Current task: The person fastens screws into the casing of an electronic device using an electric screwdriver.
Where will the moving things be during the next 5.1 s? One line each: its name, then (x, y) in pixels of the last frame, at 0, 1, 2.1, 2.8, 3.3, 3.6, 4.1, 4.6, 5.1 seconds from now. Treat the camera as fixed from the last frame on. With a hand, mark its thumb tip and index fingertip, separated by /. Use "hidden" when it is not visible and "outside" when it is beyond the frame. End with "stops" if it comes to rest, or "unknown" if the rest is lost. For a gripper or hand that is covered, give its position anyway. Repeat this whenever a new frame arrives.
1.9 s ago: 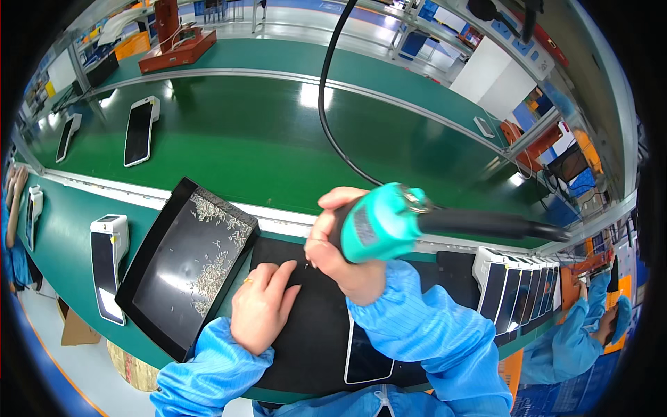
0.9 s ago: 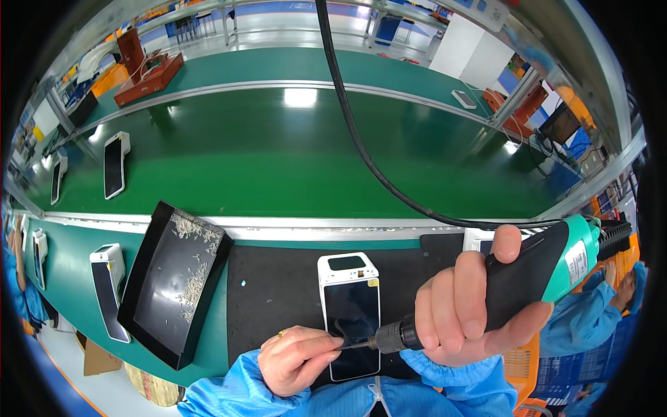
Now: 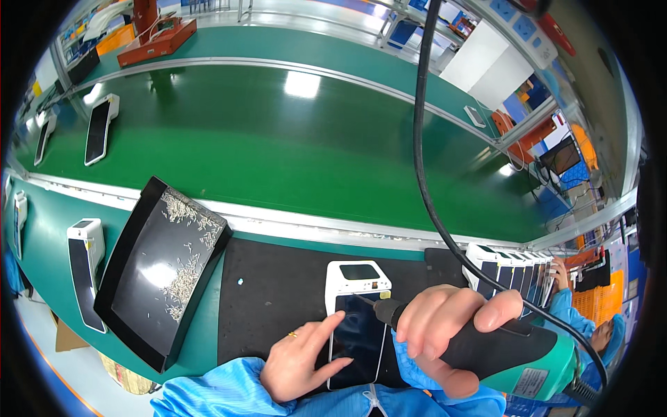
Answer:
green and black electric screwdriver: (495, 349) (458, 342) (569, 331) (564, 331) (537, 327) (542, 325) (499, 317) (553, 334) (554, 337)
white handheld terminal with black screen: (357, 323) (349, 321) (311, 160) (291, 137) stops
white handheld terminal with black screen: (485, 273) (485, 273) (485, 273) (443, 291) (368, 321) stops
left hand: (346, 362)/(339, 318) (343, 360)/(352, 324) (282, 150)/(271, 129) (425, 303)/(416, 307) (316, 352)/(313, 337) (179, 265)/(182, 243) (161, 265)/(161, 256) (377, 351)/(381, 343) (388, 353)/(392, 343)
right hand: (457, 401)/(492, 311) (383, 390)/(414, 315) (573, 356)/(569, 312) (565, 356)/(560, 313) (518, 368)/(522, 309) (505, 361)/(508, 318) (483, 352)/(502, 288) (531, 386)/(547, 326) (537, 387)/(537, 333)

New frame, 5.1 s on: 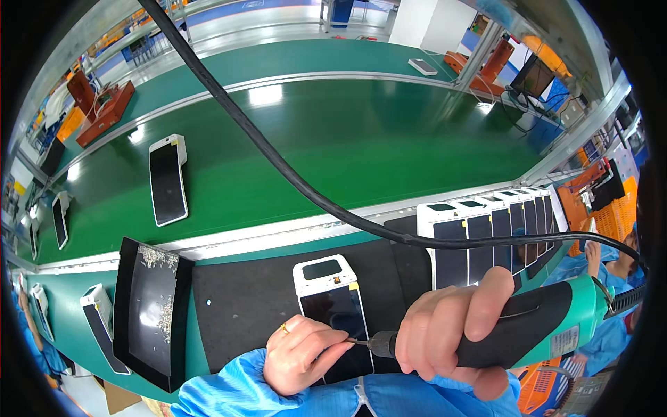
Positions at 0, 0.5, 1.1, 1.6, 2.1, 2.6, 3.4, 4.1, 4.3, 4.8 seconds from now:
green and black electric screwdriver: (516, 329) (486, 331) (464, 307) (448, 311) (430, 308) (492, 300) (434, 299) (499, 323) (489, 329) (472, 338)
left hand: (349, 346)/(344, 336) (359, 342)/(356, 329) (331, 351)/(329, 320) (333, 351)/(330, 315) (331, 351)/(328, 314) (156, 325)/(150, 311) (152, 303)/(150, 296) (344, 350)/(340, 337) (343, 351)/(340, 340) (350, 348)/(343, 335)
right hand: (492, 402)/(478, 327) (418, 403)/(423, 319) (415, 360)/(435, 272) (395, 361)/(417, 282) (349, 334)/(371, 280) (474, 360)/(453, 254) (384, 347)/(393, 318) (495, 391)/(474, 320) (485, 392)/(459, 317) (423, 413)/(408, 331)

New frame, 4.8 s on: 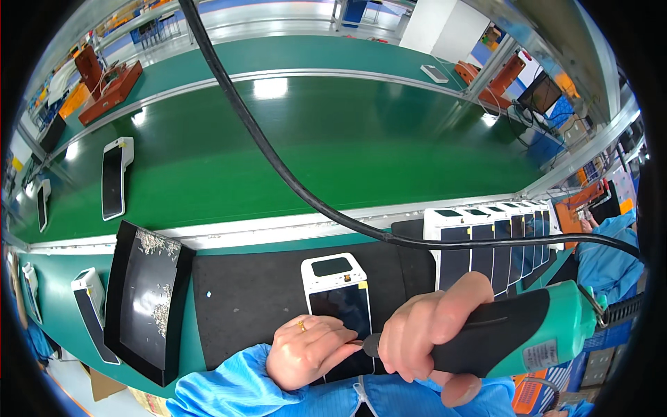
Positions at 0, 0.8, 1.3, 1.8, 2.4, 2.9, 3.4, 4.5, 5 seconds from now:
green and black electric screwdriver: (495, 336) (460, 326) (447, 320) (433, 298) (496, 308) (497, 316) (488, 329) (466, 340) (414, 328)
left hand: (356, 347)/(350, 334) (338, 358)/(336, 319) (341, 358)/(339, 318) (334, 357)/(332, 324) (165, 330)/(163, 324) (177, 315)/(177, 318) (325, 351)/(326, 338) (321, 338)/(303, 302) (325, 346)/(312, 327)
right hand: (446, 408)/(438, 329) (402, 376)/(426, 293) (379, 364)/(403, 288) (345, 324)/(372, 269) (475, 359)/(462, 279) (466, 373)/(462, 288) (485, 400)/(468, 324) (426, 399)/(433, 310) (346, 374)/(377, 294)

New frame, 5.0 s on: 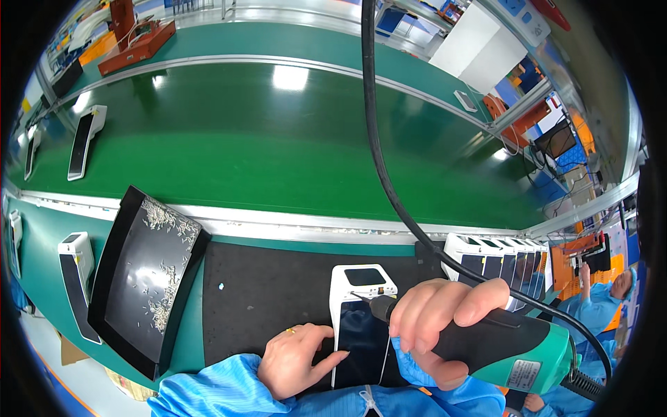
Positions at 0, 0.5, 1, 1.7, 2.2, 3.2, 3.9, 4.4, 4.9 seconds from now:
green and black electric screwdriver: (490, 344) (485, 350) (468, 348) (519, 327) (519, 342) (519, 371) (485, 314) (479, 310) (481, 317)
white handheld terminal with black screen: (362, 324) (363, 325) (357, 322) (353, 242) (246, 132) (455, 156) stops
white handheld terminal with black screen: (467, 263) (467, 263) (467, 263) (467, 263) (467, 263) (399, 294) (368, 317) stops
left hand: (341, 354)/(332, 335) (344, 356)/(336, 346) (346, 353)/(334, 348) (293, 260)/(299, 261) (219, 124)/(214, 107) (340, 343)/(346, 335) (167, 264)/(172, 240) (159, 249)/(157, 249) (161, 278)/(165, 269)
right hand: (410, 388)/(469, 314) (422, 397)/(454, 320) (366, 361)/(410, 308) (502, 371)/(515, 305) unknown

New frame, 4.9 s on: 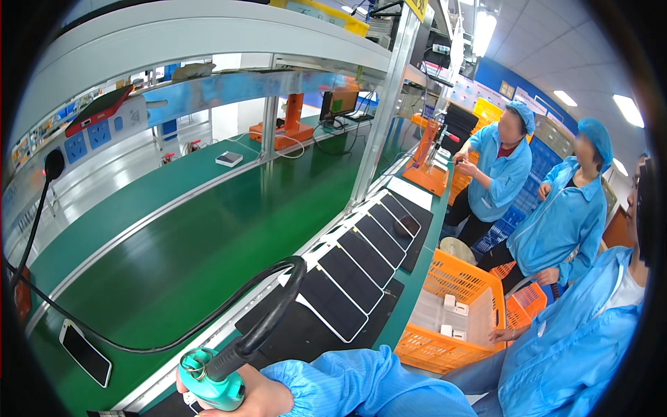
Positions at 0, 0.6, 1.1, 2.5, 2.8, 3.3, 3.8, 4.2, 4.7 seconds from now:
green and black electric screwdriver: (210, 382) (240, 377) (225, 383) (212, 375) (209, 379) (206, 381) (259, 383) (193, 389) (192, 392)
white handheld terminal with black screen: (210, 405) (210, 405) (210, 405) (228, 406) (233, 407) stops
left hand: outside outside outside outside/(220, 405) outside/(223, 408) outside/(222, 407) outside outside outside
right hand: outside/(180, 384) (258, 412)/(232, 366) outside/(206, 386) (215, 410)/(199, 359) (213, 414)/(195, 366) (197, 408)/(173, 375) outside/(197, 388) outside/(156, 378) outside/(160, 384)

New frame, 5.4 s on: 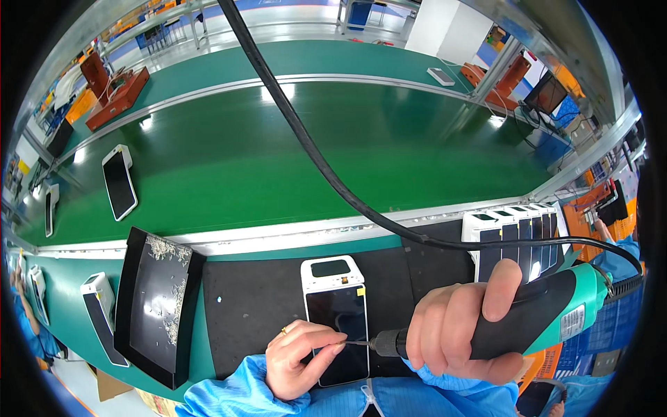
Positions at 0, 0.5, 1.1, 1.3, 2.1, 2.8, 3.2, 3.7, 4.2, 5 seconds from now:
green and black electric screwdriver: (516, 321) (503, 305) (485, 314) (460, 312) (433, 313) (451, 301) (479, 302) (485, 312) (509, 330) (474, 348)
left hand: (339, 346)/(337, 337) (354, 349)/(351, 341) (317, 340)/(310, 307) (331, 353)/(327, 315) (333, 355)/(329, 314) (297, 347)/(276, 303) (180, 306)/(182, 289) (166, 294)/(164, 296) (307, 339)/(311, 331) (332, 347)/(327, 341)
right hand: (519, 370)/(495, 300) (497, 374)/(467, 294) (448, 371)/(456, 277) (417, 365)/(436, 274) (370, 363)/(392, 285) (395, 341)/(413, 256) (448, 355)/(435, 265) (444, 363)/(440, 278) (488, 392)/(480, 307) (429, 411)/(423, 348)

